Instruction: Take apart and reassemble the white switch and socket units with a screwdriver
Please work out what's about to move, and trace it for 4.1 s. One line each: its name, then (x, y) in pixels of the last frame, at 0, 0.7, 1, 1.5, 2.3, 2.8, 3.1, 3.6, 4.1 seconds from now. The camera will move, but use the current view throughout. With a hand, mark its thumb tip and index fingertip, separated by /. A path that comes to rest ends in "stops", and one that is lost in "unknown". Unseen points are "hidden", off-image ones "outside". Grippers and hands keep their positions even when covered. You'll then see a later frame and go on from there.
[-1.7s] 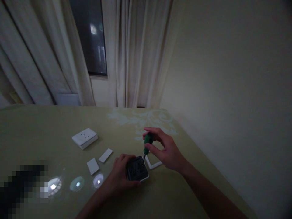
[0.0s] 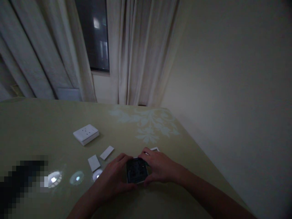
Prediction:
green-handled screwdriver: hidden hidden (169, 151) (158, 150) (154, 148) (157, 143) (172, 142) (167, 176) (163, 163)
dark switch mechanism plate: (136, 170) (138, 171) (138, 171) (138, 171) (138, 171) (140, 170) (140, 167) (142, 166) (139, 155)
white switch back box: (138, 182) (140, 183) (141, 181) (143, 179) (143, 178) (146, 177) (145, 175) (147, 170) (147, 170)
left hand: (132, 184)/(136, 163) (135, 185)/(138, 166) (133, 185)/(138, 164) (132, 185)/(136, 165) (133, 184)/(136, 162) (137, 179)/(140, 163) (130, 172)/(141, 164) (127, 170)/(143, 164) (127, 162)/(136, 156)
right hand: (143, 187)/(138, 163) (145, 189)/(140, 162) (164, 133)/(165, 142) (158, 133)/(159, 143) (155, 141)/(149, 135) (161, 137)/(158, 121) (179, 130)/(181, 123) (156, 155)/(150, 151) (152, 158)/(148, 153)

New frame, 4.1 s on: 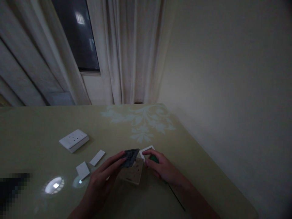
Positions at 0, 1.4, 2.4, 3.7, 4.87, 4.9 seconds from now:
green-handled screwdriver: (157, 163) (157, 156) (142, 170) (144, 168) (145, 173) (146, 173)
dark switch mechanism plate: (130, 158) (128, 177) (124, 174) (80, 167) (76, 166) (76, 166)
white switch back box: (132, 173) (136, 182) hidden (85, 170) (79, 177) (79, 177)
white square switch frame: (148, 155) (150, 158) (128, 171) (95, 145) stops
left hand: (117, 167)/(127, 159) (127, 188)/(131, 159) (125, 184)/(127, 159) (86, 165)/(86, 148) unknown
right hand: (144, 160)/(142, 153) (153, 171)/(147, 147) (131, 192)/(129, 155) (138, 173)/(136, 158) (142, 157)/(144, 154) (142, 156)/(144, 152)

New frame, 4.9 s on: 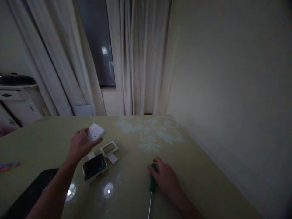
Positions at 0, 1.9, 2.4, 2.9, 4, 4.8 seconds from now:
green-handled screwdriver: (152, 184) (153, 188) (153, 188) (153, 181) (139, 149) (142, 146)
white socket unit: hidden (147, 163) (147, 162) (136, 165) (139, 171) (138, 171)
right hand: (149, 166)/(151, 163) (153, 175)/(153, 152) (151, 185)/(153, 150) (145, 183)/(151, 162) (139, 151)/(139, 135) (141, 146)/(144, 132)

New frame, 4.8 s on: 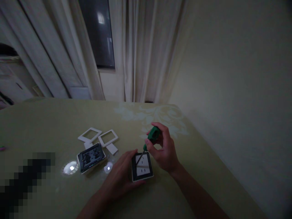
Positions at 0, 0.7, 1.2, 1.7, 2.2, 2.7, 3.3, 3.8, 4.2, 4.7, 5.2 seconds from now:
green-handled screwdriver: (149, 142) (148, 143) (149, 155) (145, 149) (144, 153) (143, 155) (139, 162) (142, 156) (143, 159) (141, 157) (138, 153)
white socket unit: (142, 167) (142, 166) (141, 167) (142, 168) (143, 169) (146, 170) stops
left hand: (140, 178)/(138, 151) (140, 179)/(138, 151) (143, 179)/(138, 152) (141, 180)/(140, 153) (144, 179)/(143, 158) (146, 184)/(146, 158) stops
right hand: (146, 141)/(151, 124) (147, 141)/(152, 125) (146, 156)/(150, 144) (140, 147)/(141, 136) (136, 154)/(137, 145) (135, 150)/(142, 150) (135, 153)/(132, 148) (137, 150)/(140, 144) (135, 148)/(139, 140) (138, 160)/(129, 141) (132, 158)/(126, 140)

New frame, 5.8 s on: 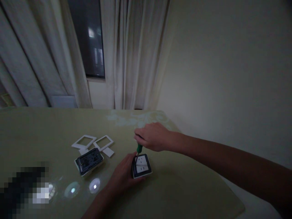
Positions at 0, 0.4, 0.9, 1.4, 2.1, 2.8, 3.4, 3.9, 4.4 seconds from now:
green-handled screwdriver: (140, 148) (142, 144) (155, 138) (152, 139) (153, 140) (153, 144) (151, 144) (153, 146) (154, 145)
right hand: (135, 140)/(137, 138) (143, 143)/(138, 134) (156, 136)/(156, 132) (152, 140)/(151, 135) (153, 140)/(152, 136) (149, 139)/(152, 141) (148, 143)/(147, 140) (149, 139)/(150, 143) (150, 143)/(147, 141)

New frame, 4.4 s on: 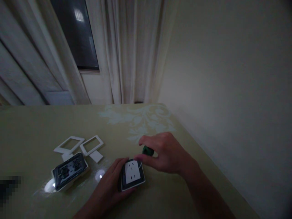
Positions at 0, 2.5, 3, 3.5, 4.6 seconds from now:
green-handled screwdriver: (146, 154) (139, 151) (138, 153) (143, 148) (154, 154)
right hand: (139, 152)/(137, 148) (136, 159)/(129, 138) (138, 154)/(129, 143) (134, 152)/(131, 135) (145, 139)/(140, 130)

